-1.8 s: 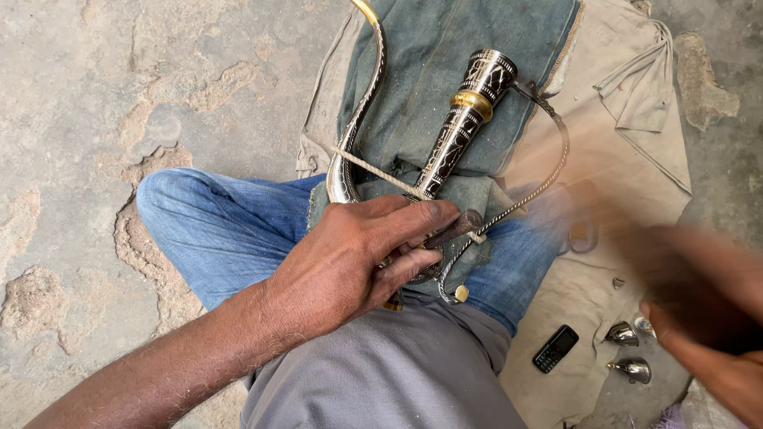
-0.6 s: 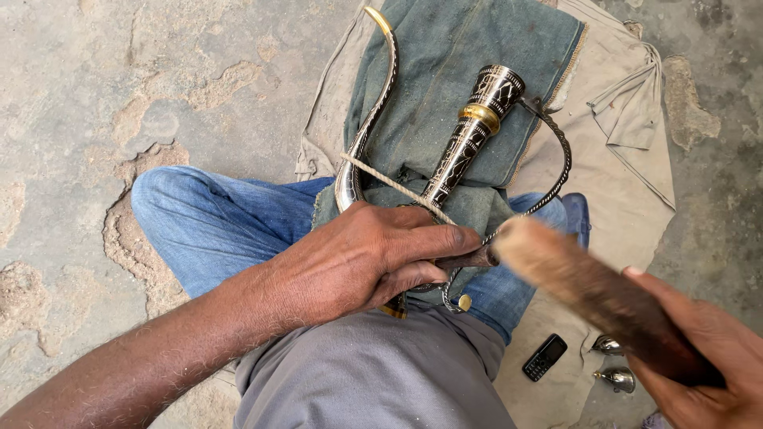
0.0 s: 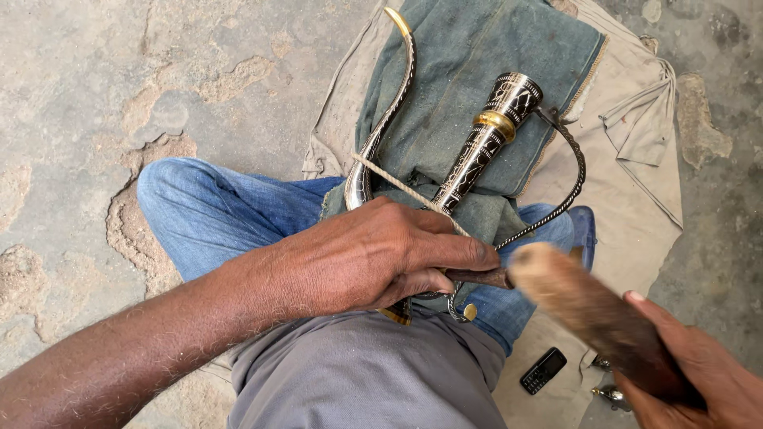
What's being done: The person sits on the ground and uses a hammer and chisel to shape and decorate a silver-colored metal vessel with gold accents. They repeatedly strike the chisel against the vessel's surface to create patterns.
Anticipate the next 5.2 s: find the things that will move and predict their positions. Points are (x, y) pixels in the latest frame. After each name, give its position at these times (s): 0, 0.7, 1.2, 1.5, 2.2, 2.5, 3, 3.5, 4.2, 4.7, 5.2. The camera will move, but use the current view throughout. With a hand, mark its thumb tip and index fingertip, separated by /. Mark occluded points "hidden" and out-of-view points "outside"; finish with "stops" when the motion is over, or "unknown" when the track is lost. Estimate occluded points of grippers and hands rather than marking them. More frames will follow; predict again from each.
wooden mallet stick: (602, 324) (687, 303) (629, 312) (643, 294) (610, 291) (711, 271) (653, 301) (646, 287) (629, 309) (671, 303) (669, 297)
small metal chisel: (475, 275) (481, 265) (480, 265) (479, 259) (471, 255) (471, 257) stops
left hand: (460, 296)/(499, 260) (461, 292)/(503, 254) (459, 288)/(496, 251) (455, 290)/(497, 244) (450, 284)/(487, 238) (455, 285)/(486, 241) (448, 286)/(481, 236) (450, 283)/(485, 245) (450, 286)/(486, 246) (447, 285)/(483, 245) (445, 289)/(487, 248)
right hand: (619, 359)/(650, 324) (611, 356)/(628, 317) (611, 342)/(632, 284) (620, 345)/(636, 296) (616, 323)/(645, 283) (616, 335)/(641, 292) (617, 330)/(634, 286) (609, 339)/(629, 293) (622, 342)/(633, 294) (611, 338)/(631, 296) (608, 343)/(631, 306)

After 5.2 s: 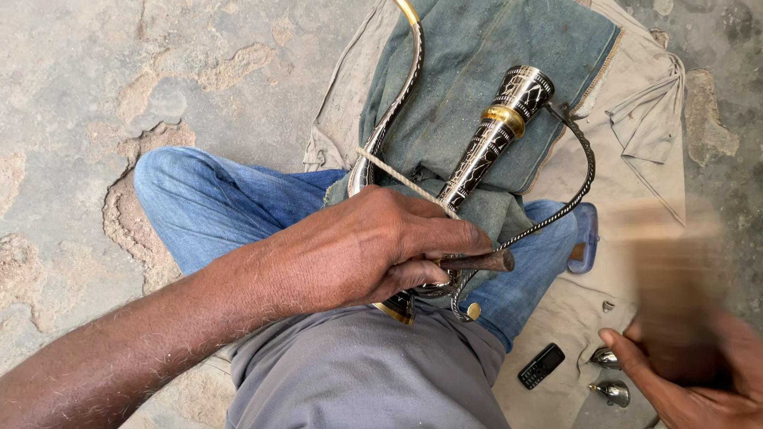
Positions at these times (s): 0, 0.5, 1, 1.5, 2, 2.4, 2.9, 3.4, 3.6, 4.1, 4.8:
wooden mallet stick: (674, 298) (613, 308) (714, 293) (725, 326) (723, 350) (633, 304) (715, 344) (617, 303) (685, 308) (697, 392) (567, 333)
small metal chisel: (477, 262) (470, 260) (476, 263) (473, 259) (472, 258) (470, 264) (469, 252) (478, 265) (460, 209) (452, 244) (449, 280)
left hand: (450, 290)/(495, 249) (448, 287)/(496, 247) (449, 288)/(493, 250) (450, 286)/(490, 249) (448, 284)/(489, 248) (452, 287)/(493, 251) (450, 288)/(470, 244) (456, 291)/(491, 248) (457, 258)/(480, 192) (428, 281)/(468, 229) (428, 299)/(476, 268)
right hand: (609, 342)/(634, 306) (628, 345)/(642, 303) (617, 338)/(638, 291) (621, 333)/(645, 301) (625, 331)/(651, 312) (624, 348)/(643, 295) (634, 327)/(682, 301) (637, 336)/(664, 322) (579, 350)/(607, 323) (626, 365)/(642, 344) (584, 388)/(604, 344)

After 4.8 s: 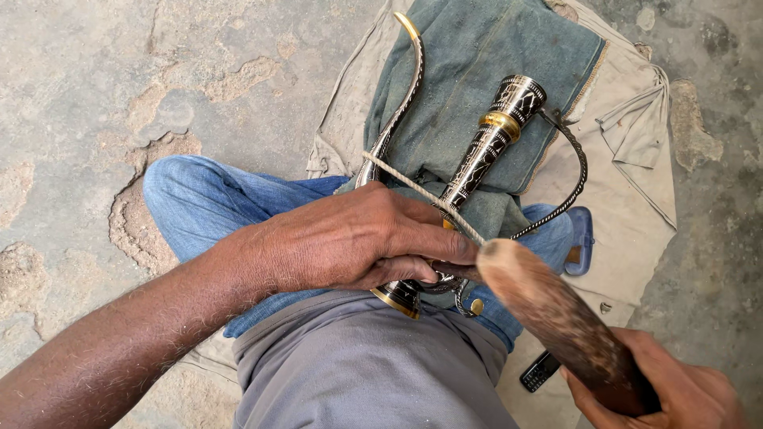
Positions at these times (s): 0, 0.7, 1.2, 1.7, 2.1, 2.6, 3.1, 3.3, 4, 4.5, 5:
wooden mallet stick: (566, 328) (674, 340) (576, 325) (617, 334) (585, 328) (686, 335) (691, 309) (683, 312) (672, 296) (640, 291) (669, 289)
small metal chisel: (455, 269) (466, 265) (470, 263) (473, 264) (474, 263) (474, 259) (474, 258) (469, 256) (468, 230) (484, 249) (484, 250)
left hand: (437, 287)/(480, 257) (445, 284)/(492, 254) (449, 285)/(498, 254) (444, 281)/(494, 253) (444, 282)/(496, 252) (445, 278)/(496, 249) (435, 279)/(491, 251) (446, 279)/(495, 247) (454, 263)/(481, 214) (473, 270)/(503, 234) (464, 272)/(502, 242)
right hand: (585, 380)/(603, 337) (576, 378)/(617, 327) (580, 373)/(614, 335) (577, 380)/(598, 336) (584, 378)/(621, 331) (590, 364)/(611, 344) (579, 360)/(614, 312) (584, 359)/(611, 338) (582, 341)/(599, 316) (598, 349)/(618, 334) (601, 347)/(614, 326)

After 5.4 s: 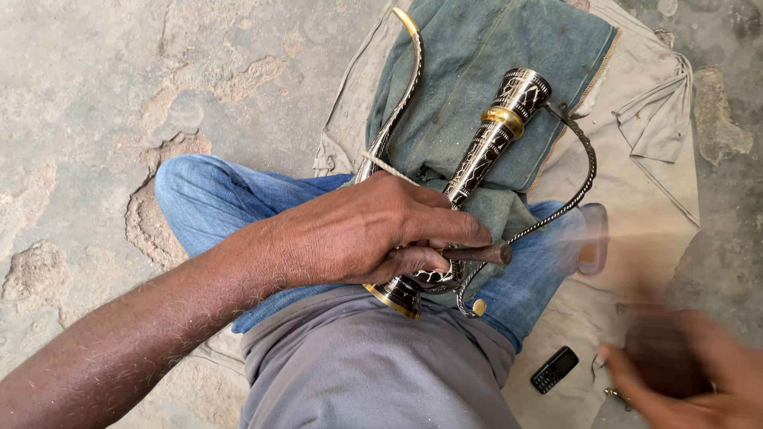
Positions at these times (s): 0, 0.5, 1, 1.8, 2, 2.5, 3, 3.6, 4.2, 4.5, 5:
wooden mallet stick: (650, 304) (672, 292) (594, 319) (505, 304) (577, 300) (523, 300) (543, 290) (659, 241) (602, 240) (698, 255) (688, 276)
small metal chisel: (476, 253) (450, 256) (450, 270) (349, 214) (275, 191) (377, 143) (487, 147) (530, 164) (531, 178) stops
left hand: (456, 277)/(487, 248) (434, 284)/(464, 249) (427, 293)/(468, 258) (365, 236)/(369, 220) (275, 211)/(272, 186) (390, 182)/(386, 152) (480, 178)/(488, 147) (508, 185)/(550, 157) (504, 192)/(548, 169) (501, 196)/(546, 170) (495, 199)/(539, 171)
right hand: (614, 355)/(634, 337) (577, 344)/(604, 320) (607, 364)/(640, 332) (538, 343)/(566, 321) (523, 314)/(539, 307) (497, 299)/(503, 292) (514, 300)/(521, 283) (613, 277)/(636, 252) (608, 268)/(627, 244) (613, 270)/(635, 244) (647, 255)/(684, 249)

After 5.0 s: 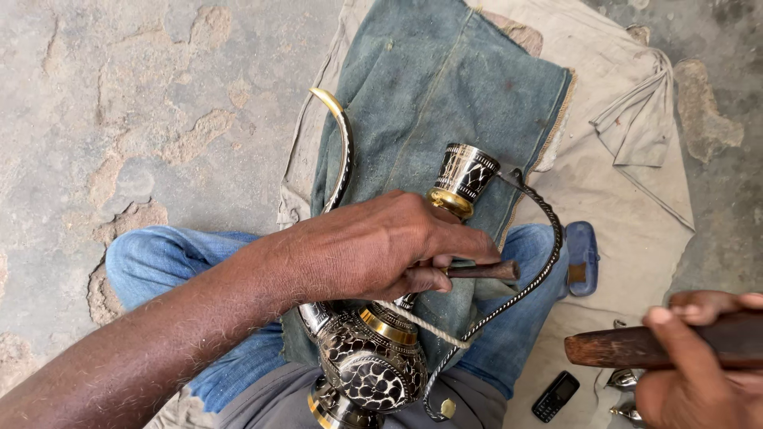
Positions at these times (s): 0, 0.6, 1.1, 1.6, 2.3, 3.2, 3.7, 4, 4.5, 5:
wooden mallet stick: (674, 346) (621, 288) (747, 221) outside outside (704, 176) outside (676, 175) (699, 126) (695, 193)
small metal chisel: (482, 271) (451, 139) (493, 117) (485, 121) (495, 136) (493, 139) (495, 138) (491, 138) (481, 136) (429, 100)
left hand: (445, 295)/(490, 261) (446, 184)/(461, 121) (477, 163)/(501, 100) (476, 165)/(481, 122) (477, 169)/(512, 115) (476, 168)/(515, 120) (477, 168)/(515, 122) (476, 168)/(514, 117) (468, 174)/(492, 132) (438, 155)/(449, 97)
right hand: (628, 317)/(667, 312) (567, 313)/(588, 282) (640, 289)/(668, 240) outside outside outside outside outside (755, 201)/outside (640, 247)/(658, 225)

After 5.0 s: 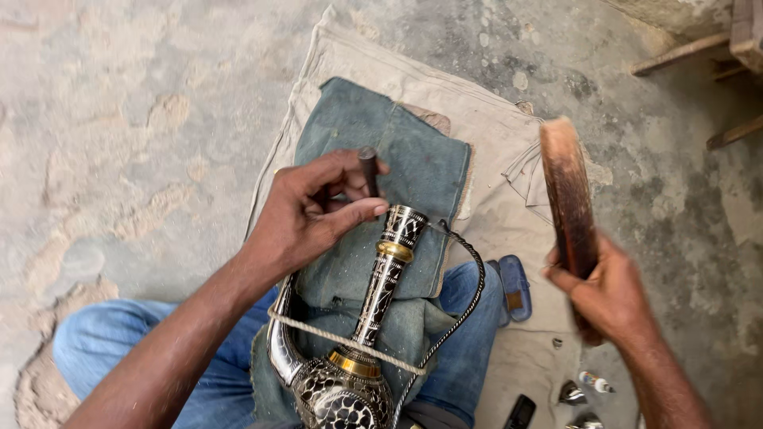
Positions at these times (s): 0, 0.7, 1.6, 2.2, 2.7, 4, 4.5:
wooden mallet stick: (572, 226) (565, 205) (461, 184) (532, 177) (508, 212) (530, 252) (607, 248)
small metal chisel: (370, 174) (437, 188) (444, 200) (440, 195) (443, 195) (448, 202) (450, 209)
left hand: (381, 214)/(384, 171) (434, 214)/(440, 177) (439, 220)/(452, 181) (433, 221)/(445, 182) (435, 220)/(447, 183) (442, 225)/(442, 203) (442, 232)/(454, 202)
right hand: (546, 271)/(554, 252) (525, 263)/(548, 230) (508, 225)/(514, 204) (531, 243)/(538, 208) (548, 262)/(545, 230) (499, 293)/(507, 269) (520, 313)/(538, 284)

